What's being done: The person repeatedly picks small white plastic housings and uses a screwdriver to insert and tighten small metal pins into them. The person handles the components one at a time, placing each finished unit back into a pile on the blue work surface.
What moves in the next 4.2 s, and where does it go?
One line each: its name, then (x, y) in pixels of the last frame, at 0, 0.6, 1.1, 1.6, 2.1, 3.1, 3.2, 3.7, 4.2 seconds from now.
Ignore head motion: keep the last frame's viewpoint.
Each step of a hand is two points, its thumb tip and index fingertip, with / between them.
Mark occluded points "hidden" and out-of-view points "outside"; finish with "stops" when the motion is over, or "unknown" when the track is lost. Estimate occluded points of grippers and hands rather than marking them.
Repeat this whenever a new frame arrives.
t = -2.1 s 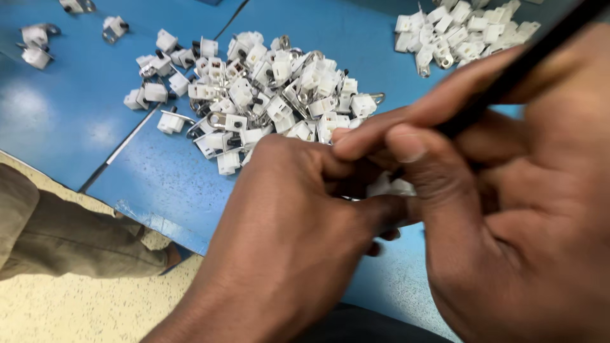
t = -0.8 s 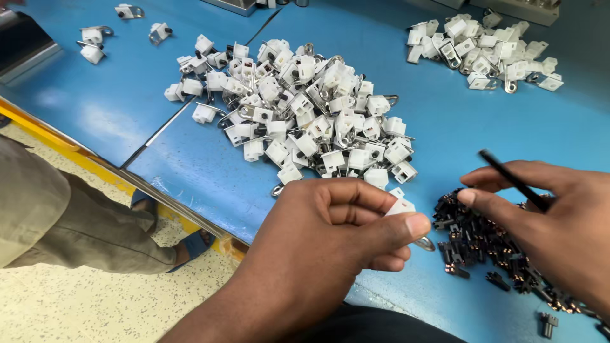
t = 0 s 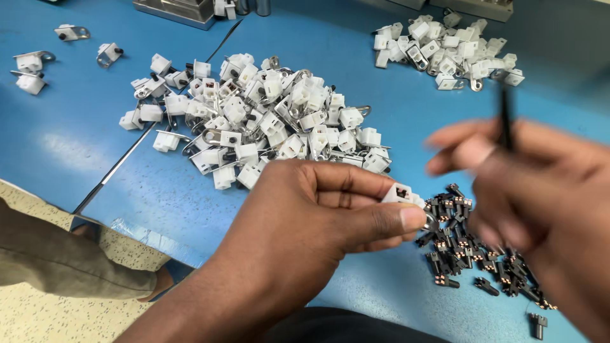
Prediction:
metal tweezers: (505, 119) (523, 121) (390, 38) (436, 39) (475, 165) (544, 111) (534, 101) (458, 64) (414, 52)
white plastic housing: (402, 197) (416, 190) (169, 108) (137, 136) stops
white plastic housing: hidden hidden hidden (409, 68) (406, 241) (408, 194) (413, 194) (313, 174) hidden
left hand: (413, 213)/(406, 203) (421, 208)/(424, 202) (180, 85)/(159, 64) (377, 109)/(362, 80) (429, 271)/(410, 243) (425, 218)/(412, 197) (432, 221)/(417, 205) (320, 193)/(312, 178) (246, 74)/(240, 67)
right hand: (474, 155)/(458, 145) (461, 125)/(449, 118) (385, 65)/(407, 50) (413, 79)/(426, 77) (454, 189)/(456, 174) (541, 86)/(524, 62) (554, 84)/(541, 62) (440, 72)/(429, 65) (394, 87)/(406, 83)

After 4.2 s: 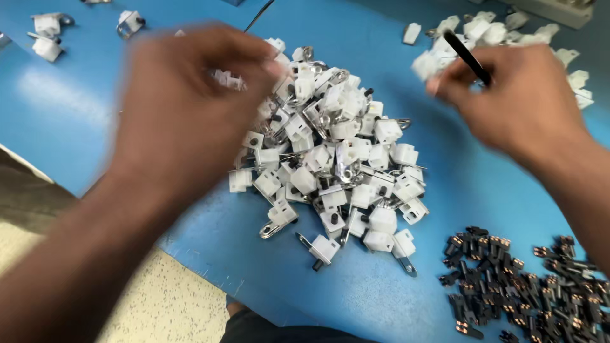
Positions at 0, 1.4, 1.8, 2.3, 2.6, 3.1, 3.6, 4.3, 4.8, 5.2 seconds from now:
metal tweezers: (468, 58) (465, 203) (531, 248) (593, 208) outside outside (519, 179) (560, 242) outside outside
white plastic housing: (428, 66) (392, 258) (392, 298) (389, 292) (406, 293) (399, 305) (390, 248) (402, 238) (440, 242) (419, 241)
black pin with copper contacts: hidden hidden (429, 251) (427, 239) (438, 227) (435, 221) hidden hidden hidden hidden
black pin with copper contacts: hidden hidden hidden hidden hidden hidden hidden (413, 228) (440, 234) (423, 233)
left hand: (273, 75)/(268, 64) (406, 233)/(407, 244) (440, 270)/(430, 284) (417, 253)/(425, 263) (428, 250)/(442, 255) (417, 253)/(432, 267) (425, 271)/(415, 244) (429, 255)/(414, 251) (465, 270)/(449, 252) (438, 261)/(432, 246)
right hand: (437, 96)/(452, 92) (446, 231)/(456, 213) (463, 255)/(449, 244) (476, 220)/(470, 215) (472, 232)/(470, 212) (466, 236)/(469, 213) (484, 182)/(492, 170) (448, 244)/(449, 222) outside (515, 135)/(552, 106)

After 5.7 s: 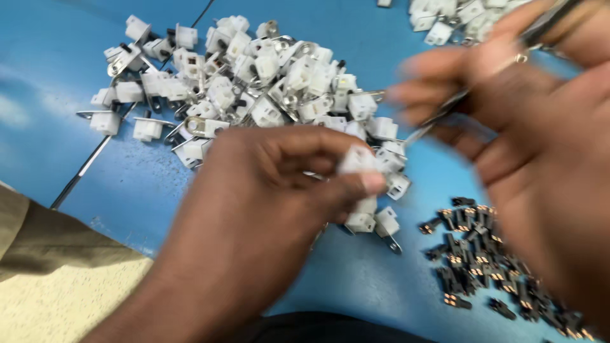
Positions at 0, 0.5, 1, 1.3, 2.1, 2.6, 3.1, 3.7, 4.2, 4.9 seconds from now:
metal tweezers: (486, 81) (553, 46) (460, 218) (604, 135) (608, 128) (547, 102) (593, 3) (441, 224) (592, 232) (590, 113)
white plastic housing: hidden (483, 67) (337, 264) (382, 264) (412, 240) (367, 204) hidden hidden hidden hidden
white plastic housing: hidden hidden hidden hidden hidden hidden (528, 33) (360, 256) (393, 218) (432, 218)
black pin with copper contacts: hidden hidden hidden (446, 178) (416, 234) hidden hidden hidden hidden hidden
left hand: (373, 178)/(367, 168) (209, 39)/(191, 21) (371, 291)/(352, 255) (426, 316)/(395, 263) (448, 303)/(408, 254) (372, 226)/(355, 195) (197, 51)/(179, 28) (363, 292)/(345, 257) (430, 240)/(398, 227) (465, 259)/(433, 231)
right hand: (510, 83)/(511, 72) (499, 90)/(511, 80) (440, 242)/(425, 216) (448, 173)/(445, 155) outside (585, 89)/(589, 79) (528, 48)/(538, 32) (446, 258)/(446, 243) (442, 218)/(443, 198) outside

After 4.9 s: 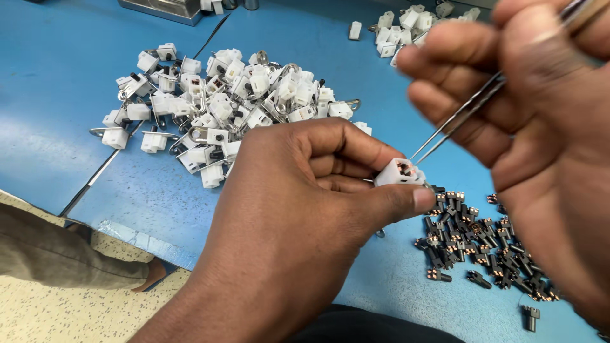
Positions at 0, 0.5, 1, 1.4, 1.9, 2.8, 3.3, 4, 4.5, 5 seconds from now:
metal tweezers: (496, 84) (464, 86) (454, 35) (436, 222) (410, 234) (444, 180) (492, 107) (453, 82) (423, 43) (409, 179)
white plastic housing: (400, 174) (383, 182) hidden hidden hidden hidden hidden hidden hidden hidden
white plastic housing: hidden hidden (439, 54) (367, 240) (333, 239) (362, 175) (387, 187) (397, 176) (173, 80) hidden
white plastic housing: hidden hidden hidden hidden hidden hidden hidden hidden (407, 60) (363, 203)
left hand: (427, 199)/(403, 188) (399, 206)/(389, 201) (168, 93)/(139, 55) (386, 252)/(381, 244) (354, 259)/(339, 235) (390, 196)/(386, 195) (409, 210)/(396, 209) (400, 192)/(389, 207) (183, 99)/(157, 66) (384, 234)/(361, 201)
right hand: (549, 42)/(513, 40) (448, 105)/(435, 103) (440, 59)/(454, 52) (395, 255)/(393, 234) (387, 258)/(401, 229) (393, 179)/(402, 168) (521, 76)/(492, 73) (412, 50)/(392, 66) (411, 68)/(424, 58) (389, 218)/(396, 202)

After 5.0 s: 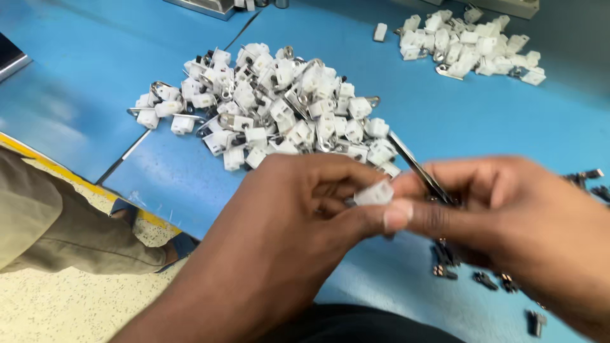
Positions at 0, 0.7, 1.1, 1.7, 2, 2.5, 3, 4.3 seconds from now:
metal tweezers: (422, 176) (524, 110) (456, 175) (514, 93) (496, 94) (486, 55) (534, 189) (544, 124)
white plastic housing: (375, 194) (399, 209) (380, 200) (414, 189) (409, 187) hidden hidden hidden
white plastic housing: hidden hidden hidden hidden hidden (453, 76) (343, 231) (405, 183)
black pin with copper contacts: hidden (426, 164) (391, 199) hidden hidden hidden hidden hidden
left hand: (392, 220)/(373, 191) (416, 235)/(398, 223) (408, 214)/(398, 207) (444, 222)/(433, 214) (417, 201)/(416, 207) (230, 76)/(218, 40) (360, 251)/(343, 238) (410, 213)/(391, 198)
right hand: (399, 212)/(408, 198) (445, 143)/(430, 135) (438, 191)/(424, 186) (438, 42)/(419, 39) (496, 110)/(479, 103) (458, 77)/(463, 67) (473, 230)/(480, 215) (535, 110)/(483, 115)

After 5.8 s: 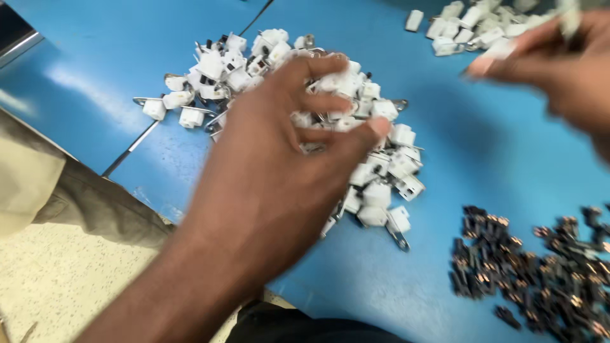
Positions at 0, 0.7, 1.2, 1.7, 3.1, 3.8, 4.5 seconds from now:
metal tweezers: (570, 21) (486, 163) outside (561, 258) (552, 52) outside outside
white plastic housing: (498, 51) (387, 265) (425, 217) (434, 198) (223, 69) hidden hidden
white plastic housing: hidden hidden hidden hidden hidden (463, 337) (505, 217)
left hand: (379, 137)/(339, 81) (413, 303)/(399, 265) (458, 246)/(426, 225) (467, 219)/(447, 210) (253, 102)/(225, 37) outside/(468, 342) (530, 245)/(497, 231)
right hand: (486, 72)/(518, 59) (472, 193)/(477, 187) (490, 168)/(505, 169) (483, 212)/(496, 207) (525, 63)/(545, 63) outside (560, 215)/(563, 201)

